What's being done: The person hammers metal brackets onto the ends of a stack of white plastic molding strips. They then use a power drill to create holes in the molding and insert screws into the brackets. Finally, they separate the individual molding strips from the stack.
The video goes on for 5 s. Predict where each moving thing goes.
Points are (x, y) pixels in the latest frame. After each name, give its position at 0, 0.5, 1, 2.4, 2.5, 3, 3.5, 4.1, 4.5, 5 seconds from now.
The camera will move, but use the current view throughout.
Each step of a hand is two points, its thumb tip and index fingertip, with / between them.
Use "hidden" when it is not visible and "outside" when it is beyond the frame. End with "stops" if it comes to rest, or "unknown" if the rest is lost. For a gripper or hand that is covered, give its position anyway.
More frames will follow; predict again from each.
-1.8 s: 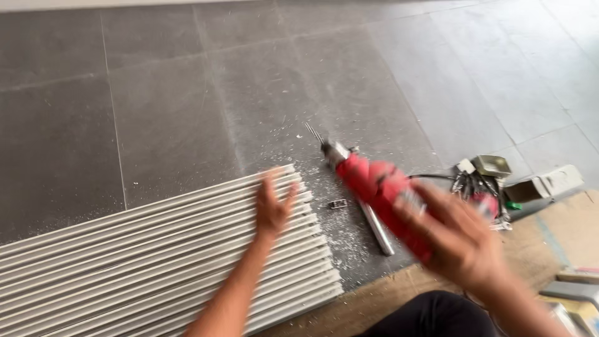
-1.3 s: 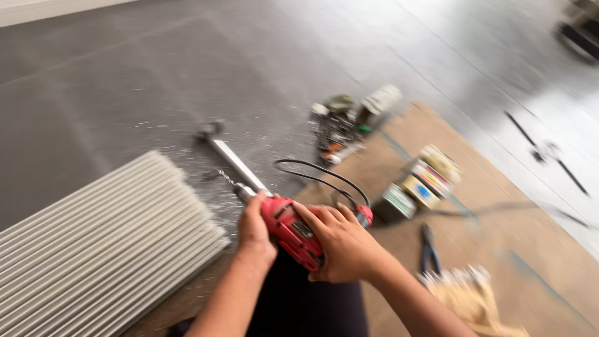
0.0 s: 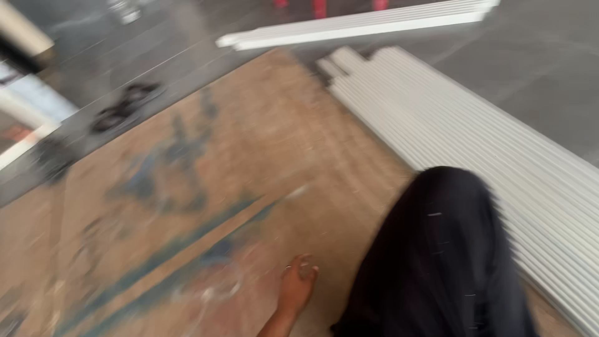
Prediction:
metal hinge tool with two rod handles: outside outside outside outside hidden outside outside hidden outside (551, 250)
left hand: (305, 258)/(294, 247) (441, 239)/(440, 222) outside outside outside outside outside outside (571, 277)/(567, 299) (560, 237)/(534, 253)
right hand: (485, 238)/(530, 231) outside outside unknown

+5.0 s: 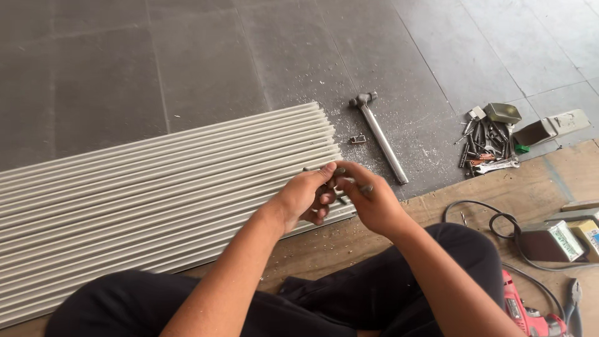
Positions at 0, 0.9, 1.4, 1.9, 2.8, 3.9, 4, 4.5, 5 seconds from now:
metal hinge tool with two rod handles: (332, 187) (361, 197) (364, 211) (360, 206) (362, 200) (356, 188) (357, 188) (354, 184) (351, 172)
left hand: (329, 163)/(329, 191) (357, 191)/(347, 192) (360, 201)/(349, 199) (352, 163)/(349, 186) (349, 145)/(354, 169) (342, 134)/(351, 156) (341, 132)/(351, 154) (334, 128)/(345, 147) (345, 139)/(348, 161)
right hand: (341, 182)/(331, 168) (400, 151)/(375, 166) (397, 169)/(377, 182) (371, 162)/(364, 165) (379, 161)/(373, 161) (369, 148)/(366, 149) (369, 148)/(365, 148) (365, 143)/(361, 143) (357, 112)/(352, 115)

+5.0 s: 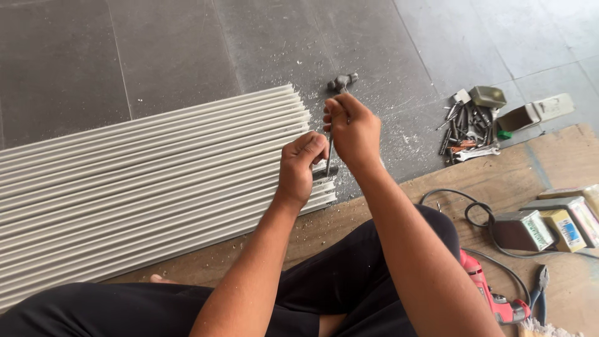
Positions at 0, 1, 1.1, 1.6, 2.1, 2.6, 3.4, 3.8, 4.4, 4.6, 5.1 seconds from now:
metal hinge tool with two rod handles: (326, 170) (325, 161) (325, 158) (325, 159) (324, 154) (323, 153) (315, 140) (319, 142) (314, 131) (315, 126) (315, 120)
left hand: (319, 134)/(323, 158) (313, 118)/(321, 139) (314, 122)/(318, 144) (313, 112)/(322, 136) (312, 108)/(314, 132) (310, 109)/(312, 133) (300, 95)/(304, 119) (306, 89)/(311, 115) (301, 75)/(307, 98) (302, 83)/(306, 106) (300, 67)/(307, 91)
right hand: (332, 103)/(328, 106) (336, 108)/(334, 113) (333, 98)/(330, 105) (341, 118)/(338, 118) (335, 106)/(332, 108) (333, 106)/(329, 106) (321, 81)/(318, 85) (331, 92)/(326, 95) (327, 81)/(323, 84) (320, 62)/(318, 67) (328, 74)/(325, 76)

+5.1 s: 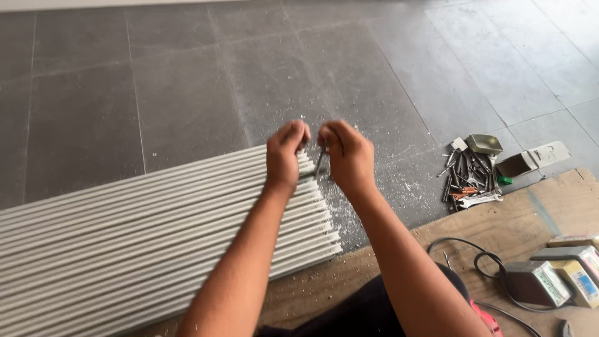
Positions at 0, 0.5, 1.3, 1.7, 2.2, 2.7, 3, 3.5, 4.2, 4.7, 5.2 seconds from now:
metal hinge tool with two rod handles: (314, 172) (303, 174) (296, 156) (293, 156) (307, 145) (304, 140) (298, 142) (296, 134) (290, 136) (293, 121) (295, 122)
left hand: (298, 123)/(306, 145) (285, 109)/(296, 127) (286, 123)/(289, 144) (287, 115)/(296, 136) (287, 89)/(299, 107) (294, 113)/(296, 134) (287, 98)/(295, 119) (279, 81)/(290, 100) (280, 101)/(286, 124) (280, 75)/(290, 96) (282, 85)/(289, 108)
right hand: (326, 130)/(323, 131) (315, 124)/(312, 125) (301, 98)/(299, 103) (313, 120)/(310, 120) (316, 104)/(314, 108) (306, 85)/(304, 91) (312, 102)/(308, 105) (307, 95)/(304, 99) (297, 87)/(295, 92) (306, 84)/(303, 86) (303, 79)/(301, 84)

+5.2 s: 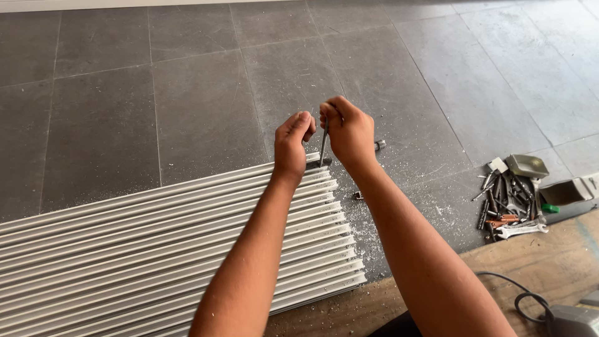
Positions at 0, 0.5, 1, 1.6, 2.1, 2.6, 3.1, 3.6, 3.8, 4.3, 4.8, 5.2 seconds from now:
metal hinge tool with two rod handles: (319, 162) (309, 157) (304, 158) (305, 162) (426, 209) (432, 229) stops
large stack of white molding strips: (173, 261) (173, 261) (173, 261) (173, 261) (166, 281) (149, 300) (122, 300) (95, 277) stops
left hand: (304, 111)/(310, 134) (289, 103)/(296, 126) (287, 94)/(293, 117) (292, 114)/(296, 135) (285, 272)/(275, 226) (249, 332)/(262, 270) (251, 311)/(256, 251) (244, 287)/(236, 238) (228, 281)/(215, 241) (235, 276)/(221, 242) (230, 285)/(220, 256) (224, 290)/(211, 256)
right hand: (327, 105)/(324, 109) (320, 112)/(318, 115) (313, 106)/(312, 110) (310, 105)/(308, 110) (528, 149)/(515, 150) (388, 245)/(407, 222) (306, 292)/(286, 247) (308, 269)/(299, 226) (322, 257)/(327, 217) (315, 265)/(323, 236) (350, 218)/(357, 208) (353, 220)/(354, 213)

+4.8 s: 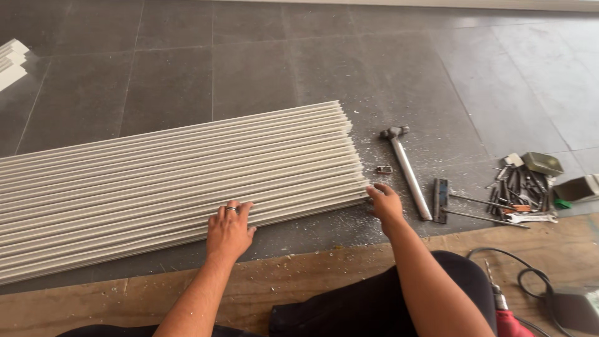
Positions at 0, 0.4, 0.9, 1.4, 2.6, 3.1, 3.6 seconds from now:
small bundle of white molding strips: (187, 234) (185, 228) (176, 206) (75, 58) (176, 239) (189, 238) (195, 240)
left hand: (254, 231)/(248, 204) (247, 235)/(240, 204) (216, 212)/(202, 175) (115, 66)/outside (94, 237)/(82, 261) (200, 262)/(191, 228) (198, 260)/(193, 226)
right hand: (367, 190)/(373, 185) (369, 193)/(370, 189) (395, 174)/(394, 173) (277, 223)/(290, 189) (332, 230)/(315, 203) (342, 232)/(333, 199) (357, 173)/(368, 165)

